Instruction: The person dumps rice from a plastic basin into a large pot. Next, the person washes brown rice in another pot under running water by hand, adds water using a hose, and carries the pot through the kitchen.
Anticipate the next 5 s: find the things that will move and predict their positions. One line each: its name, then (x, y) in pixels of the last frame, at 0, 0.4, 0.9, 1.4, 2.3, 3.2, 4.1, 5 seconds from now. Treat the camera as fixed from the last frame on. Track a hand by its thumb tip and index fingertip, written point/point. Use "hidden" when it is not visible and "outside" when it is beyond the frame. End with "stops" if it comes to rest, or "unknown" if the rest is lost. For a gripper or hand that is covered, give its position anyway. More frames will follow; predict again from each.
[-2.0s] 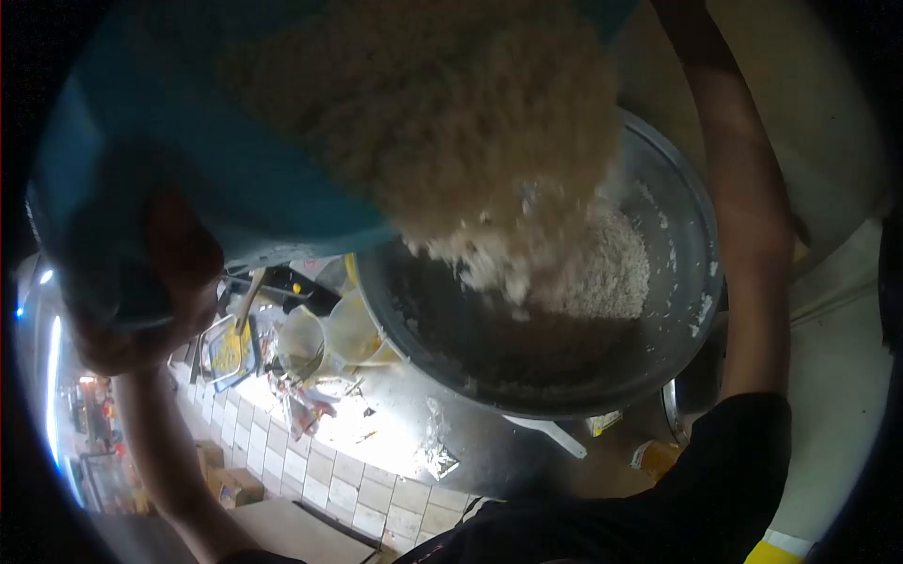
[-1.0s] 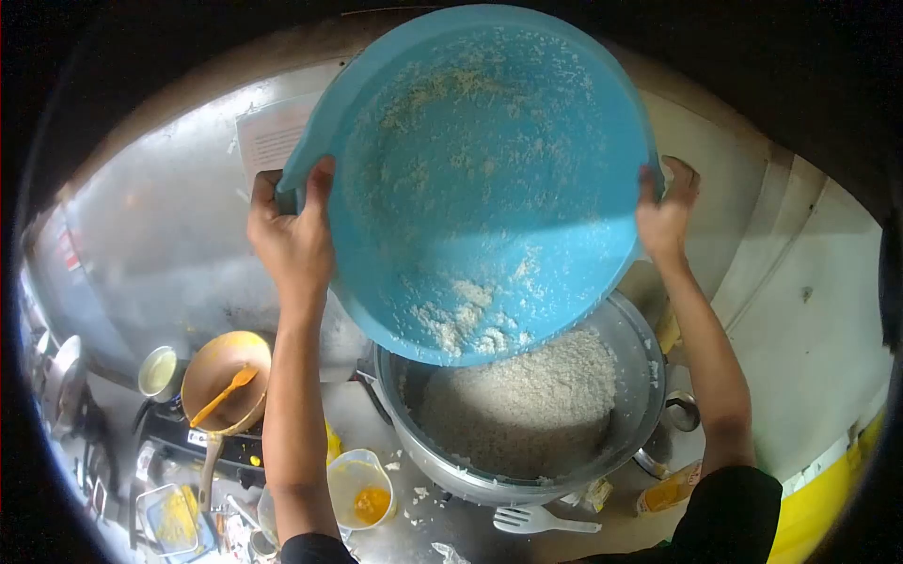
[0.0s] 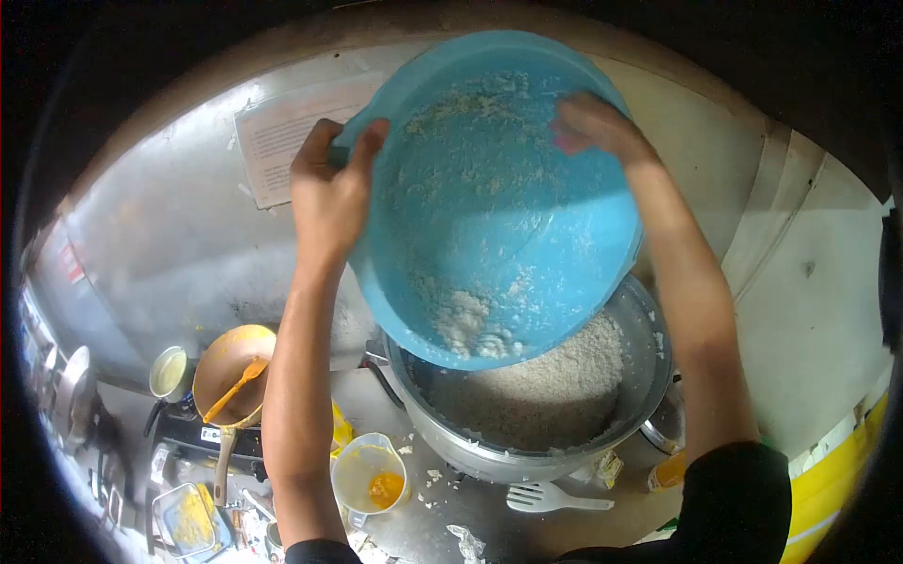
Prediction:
blue plastic basin: (494, 197) (505, 180) (487, 215) (457, 165) (460, 212) (532, 186) (534, 221) (508, 217)
left hand: (384, 126)/(365, 147) (381, 125)/(363, 140) (331, 127)/(316, 142) (305, 108)/(294, 134) (229, 156)/(230, 187) (355, 136)/(344, 161) (333, 140)/(317, 182) (274, 148)/(266, 165)
right hand: (537, 110)/(532, 122) (414, 226)/(415, 222) (459, 141)/(473, 150) (408, 219)/(404, 206) (508, 268)/(511, 229) (465, 198)/(465, 186) (511, 156)/(517, 151) (537, 216)/(539, 198)

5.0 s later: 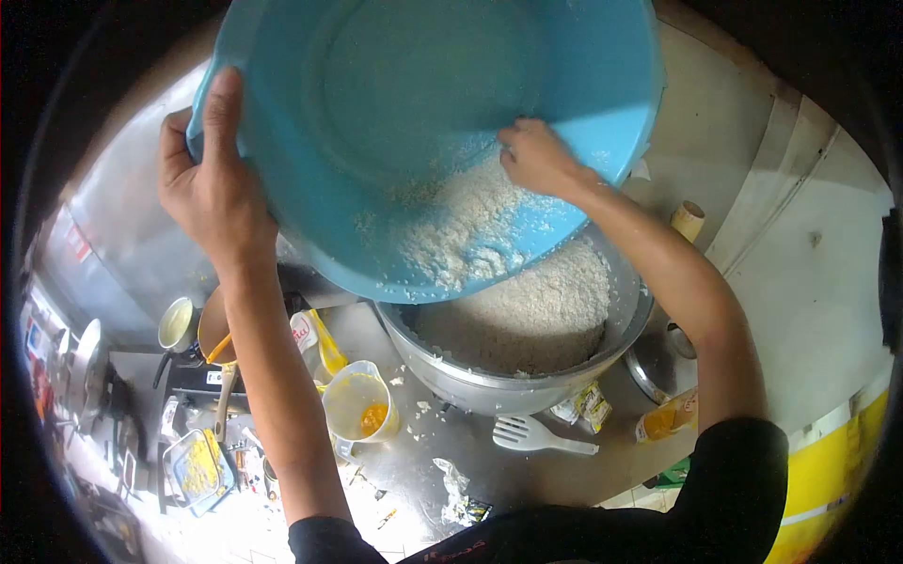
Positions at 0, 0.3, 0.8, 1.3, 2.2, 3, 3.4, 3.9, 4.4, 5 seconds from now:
blue plastic basin: (437, 120) (449, 97) (513, 56) (562, 91) (500, 105) (543, 92) (519, 84) (525, 78) (518, 53) (544, 72)
left hand: (233, 84)/(231, 99) (260, 83)/(231, 98) (313, 45)/(256, 47) (414, 64)/(361, 78) (315, 73)/(271, 110) (369, 74)/(325, 101) (325, 89)/(291, 88) (319, 88)/(282, 89) (240, 66)/(165, 87) (392, 60)/(354, 80)
right hand: (511, 141)/(515, 124) (568, 62)/(583, 21) (467, 220)/(455, 158) (424, 183)/(425, 119) (564, 212)/(577, 187) (502, 210)/(499, 191) (526, 136)/(525, 116) (501, 141)/(501, 125) (440, 186)/(466, 108) (473, 244)/(471, 231)

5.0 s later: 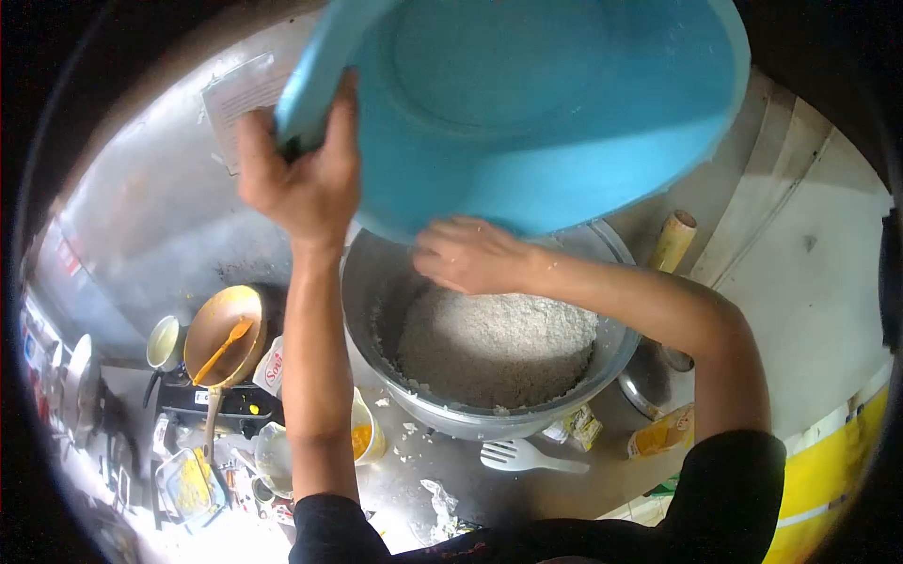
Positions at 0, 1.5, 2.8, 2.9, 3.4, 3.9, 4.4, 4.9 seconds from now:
blue plastic basin: (519, 92) (322, 224) (319, 218) (313, 233) (335, 223) (341, 227) (323, 229) (332, 237)
left hand: (344, 87)/(303, 113) (172, 237)/(144, 234) (145, 265)/(135, 260) (154, 254)/(135, 257) (134, 320)/(135, 337) (137, 330)/(149, 356) (149, 331)/(151, 350) (141, 314)/(142, 317)
right hand: (450, 274)/(447, 261) (450, 306)/(480, 276) (444, 277)/(455, 271) (485, 278)/(495, 267) (527, 373)/(522, 364) (427, 328)/(408, 300) (516, 338)/(524, 339) (493, 304)/(502, 268)

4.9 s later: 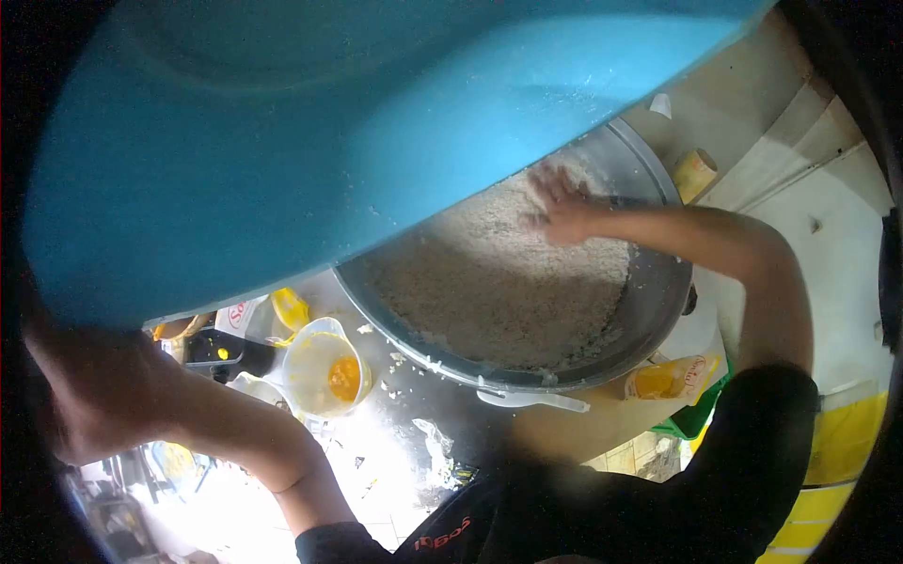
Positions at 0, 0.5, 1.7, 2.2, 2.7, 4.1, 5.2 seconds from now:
blue plastic basin: (303, 127) (242, 136) hidden outside outside (738, 559) (793, 543)
right hand: (512, 220)/(521, 176) (506, 273)/(489, 232) (502, 140)/(470, 108) outside outside (751, 555)/(753, 547) unknown

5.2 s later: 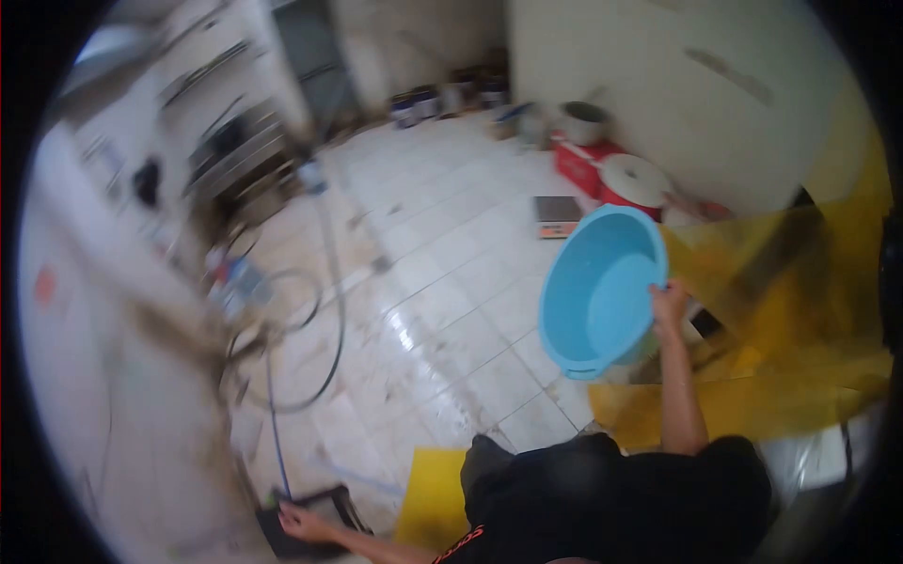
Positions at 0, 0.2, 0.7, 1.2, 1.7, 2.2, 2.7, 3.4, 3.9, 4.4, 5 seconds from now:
blue plastic basin: (604, 292) (604, 299) (451, 244) (337, 181) (301, 150) (253, 117) (247, 119) (249, 124) (249, 138) (235, 122) (235, 122)
left hand: (283, 502)/(278, 511) (285, 405)/(278, 408) (279, 321)/(281, 326) (270, 308)/(274, 313) (232, 220)/(233, 223) (237, 227)/(240, 228) (213, 162)/(213, 164) (212, 155)/(212, 157) (210, 145)/(210, 147) stops
right hand: (652, 286)/(658, 286) (628, 286)/(636, 290) (466, 222)/(472, 225) (358, 171)/(364, 176) (319, 144)/(321, 146) (273, 115)/(275, 116) (264, 112)/(266, 115) (264, 114)/(267, 113) (263, 130)/(268, 126) (236, 122)/(241, 121) (237, 125)/(241, 123)

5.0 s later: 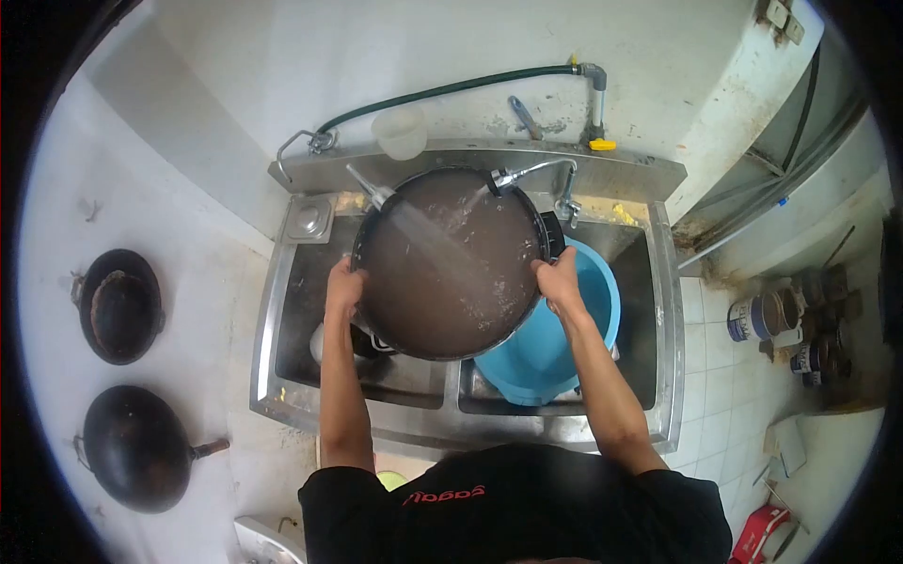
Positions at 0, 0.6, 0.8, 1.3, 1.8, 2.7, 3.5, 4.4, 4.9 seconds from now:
blue plastic basin: (545, 336) (545, 336) (545, 336) (564, 322) (562, 300) (559, 323) stops
black two-handled pot: (449, 264) (433, 347) (431, 352) (428, 350) (424, 353) (418, 357) (427, 357) (431, 358) (434, 354)
chrome gooseneck faucet: (540, 165) (540, 165) (540, 165) (540, 165) (540, 165) (540, 165) (583, 182) (591, 184) (591, 184)
chrome spray-head faucet: (367, 185) (367, 185) (367, 185) (367, 185) (367, 185) (367, 185) (367, 185) (369, 183) (392, 174)
left hand: (365, 272)/(369, 263) (345, 360)/(343, 360) (342, 366)/(338, 368) (342, 361)/(335, 372) (343, 366)/(336, 376) (342, 363)/(334, 376) stops
right hand: (535, 263)/(552, 252) (522, 358)/(541, 347) (524, 362)/(545, 353) (605, 346)/(614, 336) (619, 329)/(621, 312) (585, 228)/(591, 224) (561, 186)/(580, 173) (374, 202)/(387, 191) (404, 196)/(414, 181)

